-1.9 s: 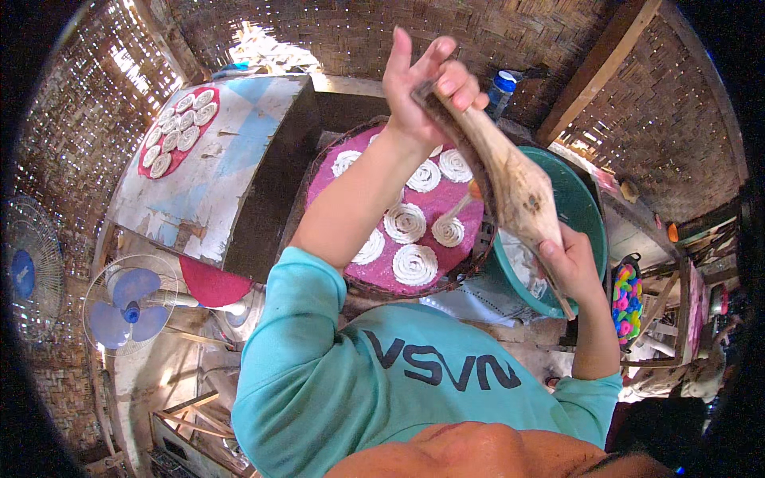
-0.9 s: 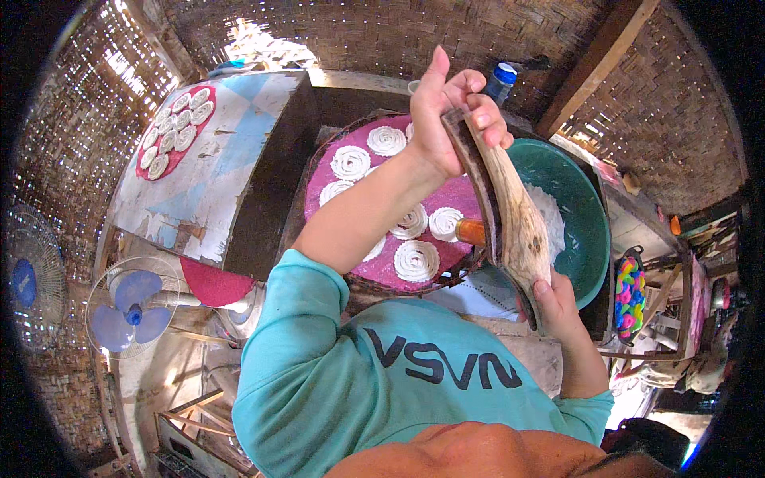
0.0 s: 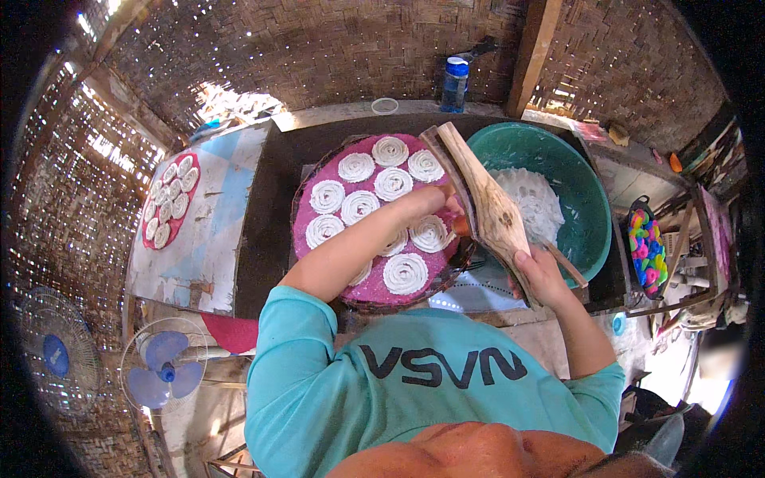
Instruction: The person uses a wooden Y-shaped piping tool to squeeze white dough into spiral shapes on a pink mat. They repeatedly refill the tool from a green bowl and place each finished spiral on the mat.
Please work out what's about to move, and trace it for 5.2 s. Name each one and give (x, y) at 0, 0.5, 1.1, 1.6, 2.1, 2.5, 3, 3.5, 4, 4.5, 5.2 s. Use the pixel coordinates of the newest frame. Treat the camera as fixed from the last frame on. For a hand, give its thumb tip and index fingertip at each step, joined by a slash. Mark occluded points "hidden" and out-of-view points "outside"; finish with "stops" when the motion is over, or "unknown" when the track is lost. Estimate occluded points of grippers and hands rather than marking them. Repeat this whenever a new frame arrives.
light wooden press handle with white plunger: (496, 215) (498, 210) (521, 210) (546, 153) (616, 241) (631, 203) (276, 158) (178, 213) (171, 241) (319, 224) (526, 246)
dark wooden press handle with copper barrel: (466, 213) (468, 204) (492, 210) (517, 159) (529, 250) (401, 170) (204, 218) (169, 263) (161, 288) (204, 217) (529, 222)
wooden-handled spatula: (562, 261) (562, 261) (562, 261) (562, 261) (562, 261) (562, 261) (547, 248) (572, 227) (542, 246) (564, 256) (629, 230)
left hand: (454, 176)/(462, 195) (444, 195)/(450, 207) (444, 225)/(438, 219) (493, 166)/(492, 147) (486, 243)/(488, 234) (434, 212)/(443, 179) (198, 217)/(201, 190) (158, 265)/(162, 249) (149, 305)/(153, 282) (196, 239)/(229, 183) (537, 238)/(535, 201)
right hand: (516, 252)/(508, 261) (511, 245)/(503, 247) (534, 248)/(519, 254) (547, 195)/(536, 194) (556, 249)/(588, 193) (681, 235)/(687, 213) (537, 226)/(549, 204) (563, 229)/(563, 229) (534, 250)/(536, 248) (559, 256)/(566, 257) (639, 247)/(634, 225)

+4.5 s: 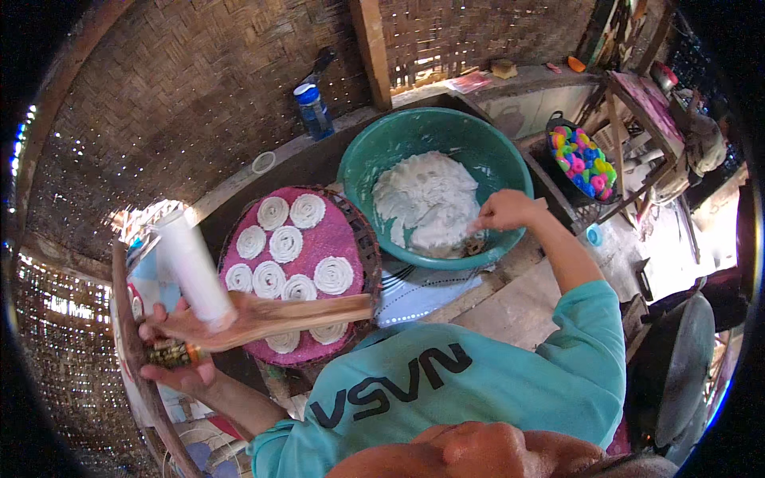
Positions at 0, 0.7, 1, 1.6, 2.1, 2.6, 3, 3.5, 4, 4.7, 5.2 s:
light wooden press handle with white plunger: (227, 320) (424, 247) (445, 230) (431, 227) (431, 222) (410, 216) (414, 174) (412, 201) (400, 206) (401, 236) (337, 282)
dark wooden press handle with copper barrel: (143, 356) (416, 222) (413, 202) (399, 193) (401, 201) (372, 165) (368, 139) (382, 154) (356, 158) (276, 265) (311, 249)
wooden-handled spatula: (490, 221) (531, 175) (489, 167) (487, 150) (465, 149) (523, 123) (480, 154) (453, 168) (461, 174) hidden hidden
left hand: (147, 375)/(147, 322) (429, 236)/(415, 197) (424, 208)/(409, 186) (403, 192)/(392, 177) (404, 203)/(389, 188) (388, 170)/(385, 155) (374, 143)/(365, 125) (385, 147)/(381, 141) (369, 157)/(369, 149) (300, 261)/(289, 212) (320, 291)/(310, 266)
right hand: (481, 227)/(491, 222) (544, 194)/(531, 170) (463, 203)/(448, 189) (509, 168)/(525, 149) (435, 195)/(435, 178) (536, 143)/(542, 132) (486, 170)/(492, 163) (462, 174)/(469, 163) (468, 187)/(473, 178) (435, 248)/(371, 195) (369, 328)/(325, 301)

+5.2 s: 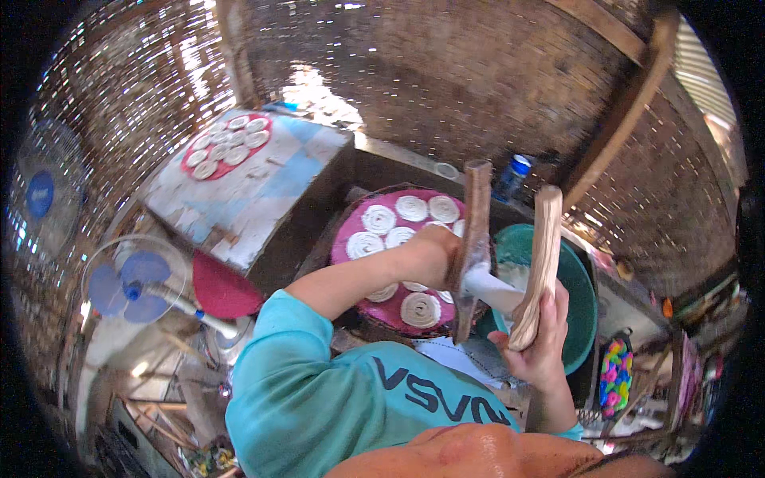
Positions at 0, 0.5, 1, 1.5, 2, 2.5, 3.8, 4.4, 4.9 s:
light wooden press handle with white plunger: (534, 287) (468, 272) (229, 251) (251, 256) (495, 264) (515, 255) (488, 265) (482, 252) (513, 257)
dark wooden press handle with copper barrel: (472, 257) (428, 260) (273, 265) (306, 273) (444, 256) (469, 279) (449, 258) (446, 243) (476, 246)
left hand: (447, 286)/(457, 265) (432, 288)/(434, 266) (284, 247)/(310, 237) (299, 277)/(334, 252) (433, 266)/(464, 212) (465, 188)/(490, 159) (425, 227)/(422, 237) (396, 244)/(391, 259) (391, 296)/(384, 280)
right hand: (492, 333)/(546, 287) (462, 317)/(501, 247) (493, 289)/(497, 283) (447, 338)/(449, 339) (502, 335)/(452, 294) (547, 320)/(485, 307) (489, 322)/(466, 290) (478, 308)/(455, 281) (503, 311)/(481, 273)

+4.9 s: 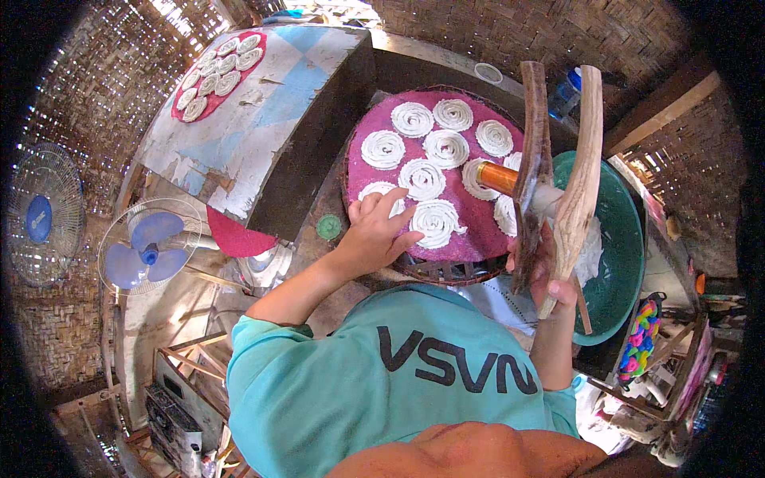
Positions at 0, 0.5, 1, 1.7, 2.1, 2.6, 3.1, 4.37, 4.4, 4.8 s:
light wooden press handle with white plunger: (574, 213) (607, 236) (603, 249) (597, 250) (585, 246) (586, 247) (584, 247) (594, 253) (586, 244) (551, 218)
dark wooden press handle with copper barrel: (530, 188) (561, 208) (560, 212) (553, 215) (542, 214) (544, 215) (540, 214) (536, 256) (532, 249) (510, 218)
left hand: (417, 238)/(410, 216) (467, 241)/(465, 221) (457, 245)/(452, 234) (459, 243)/(455, 233) (448, 248)/(445, 234) (451, 243)/(449, 233) (455, 245)/(449, 235) (560, 115)/(596, 106) (537, 95)/(581, 102) (456, 69)/(502, 85)
right hand: (552, 288)/(530, 220) (570, 313)/(555, 241) (566, 320)/(555, 243) (560, 324)/(554, 246) (553, 324)/(537, 256) (555, 323)/(547, 250) (554, 323)/(542, 253) (607, 308)/(541, 277) (602, 302)/(540, 273) (570, 265)/(533, 245)

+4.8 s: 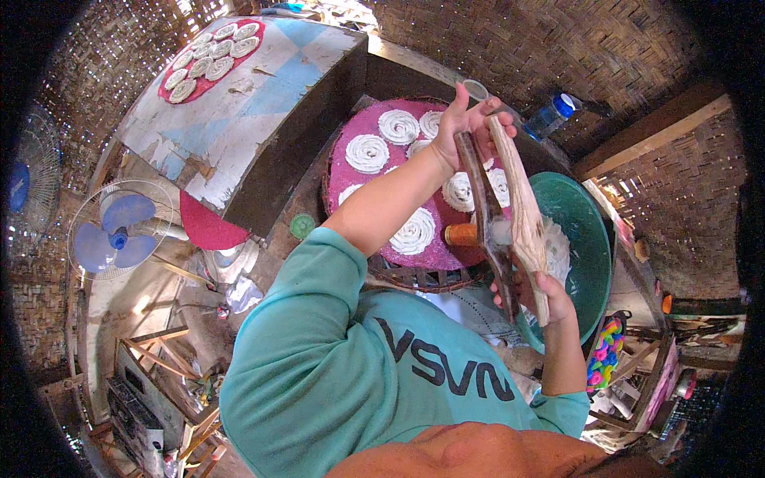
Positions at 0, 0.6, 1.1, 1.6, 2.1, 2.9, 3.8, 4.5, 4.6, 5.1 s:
light wooden press handle with white plunger: (527, 233) (547, 242) (555, 247) (542, 259) (598, 248) (548, 279) (564, 271) (567, 310) (565, 318) (484, 355)
dark wooden press handle with copper barrel: (488, 231) (509, 235) (516, 230) (509, 240) (577, 233) (525, 264) (549, 249) (553, 289) (551, 297) (495, 300)
left hand: (452, 84)/(494, 104) (443, 70)/(503, 95) (445, 61)/(505, 89) (431, 62)/(489, 94) outside/(600, 23) (521, 105)/(567, 156) (492, 210)/(470, 228) (454, 246)/(465, 233) (452, 238)/(470, 221) (339, 126)/(338, 115)
right hand: (543, 278)/(506, 258) (555, 312)/(527, 275) (556, 328)/(543, 291) (540, 338)/(523, 296) (561, 339)/(543, 274) (530, 356)/(522, 309) (547, 332)/(534, 299) (542, 364)/(536, 326) (536, 374)/(532, 338) (480, 395)/(497, 361)

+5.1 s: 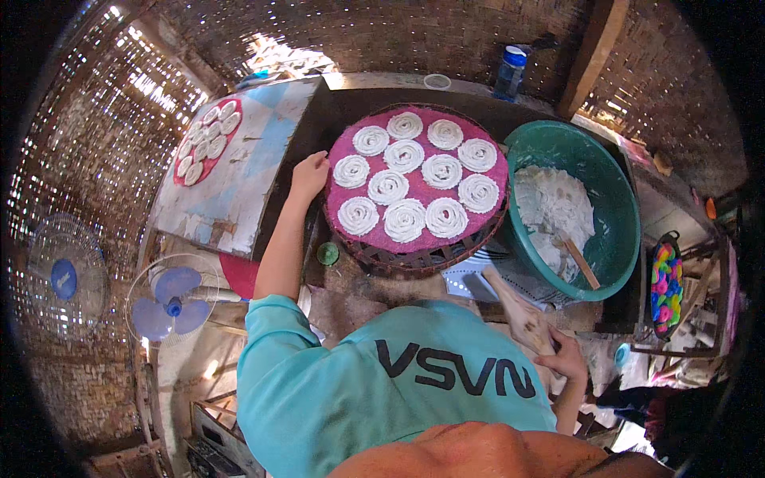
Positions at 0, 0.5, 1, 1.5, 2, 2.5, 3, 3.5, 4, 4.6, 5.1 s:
light wooden press handle with white plunger: (528, 323) (477, 298) (477, 300) (477, 300) (477, 300) (477, 300) (477, 300) (477, 300) (477, 300) (477, 300) hidden
dark wooden press handle with copper barrel: (510, 260) (478, 278) (479, 287) (479, 287) (479, 287) (479, 287) (479, 287) hidden hidden hidden hidden
round pink mat with white dough spirals: (416, 179) (412, 171) (426, 171) (439, 179) (450, 180) (453, 182) (458, 185) (457, 187) (458, 188) (453, 187) (424, 138)
left hand: (326, 160)/(323, 151) (331, 158)/(323, 147) (343, 147)/(338, 145) (354, 139)/(349, 140) (371, 138)/(359, 139) (370, 133)/(366, 130) (373, 133)/(368, 132) (373, 137)/(365, 132) (374, 137)/(366, 131) (372, 129)/(368, 128) (317, 96)/(316, 96)
right hand: (534, 365)/(545, 326) (497, 302)/(508, 275) (511, 167)/(519, 164) (518, 163)/(524, 163) (523, 176)/(531, 177) (524, 177)/(533, 175) (537, 181)/(540, 184) (538, 184)/(541, 186) (541, 188)/(545, 190) (536, 184)/(541, 185) (499, 97)/(508, 97)

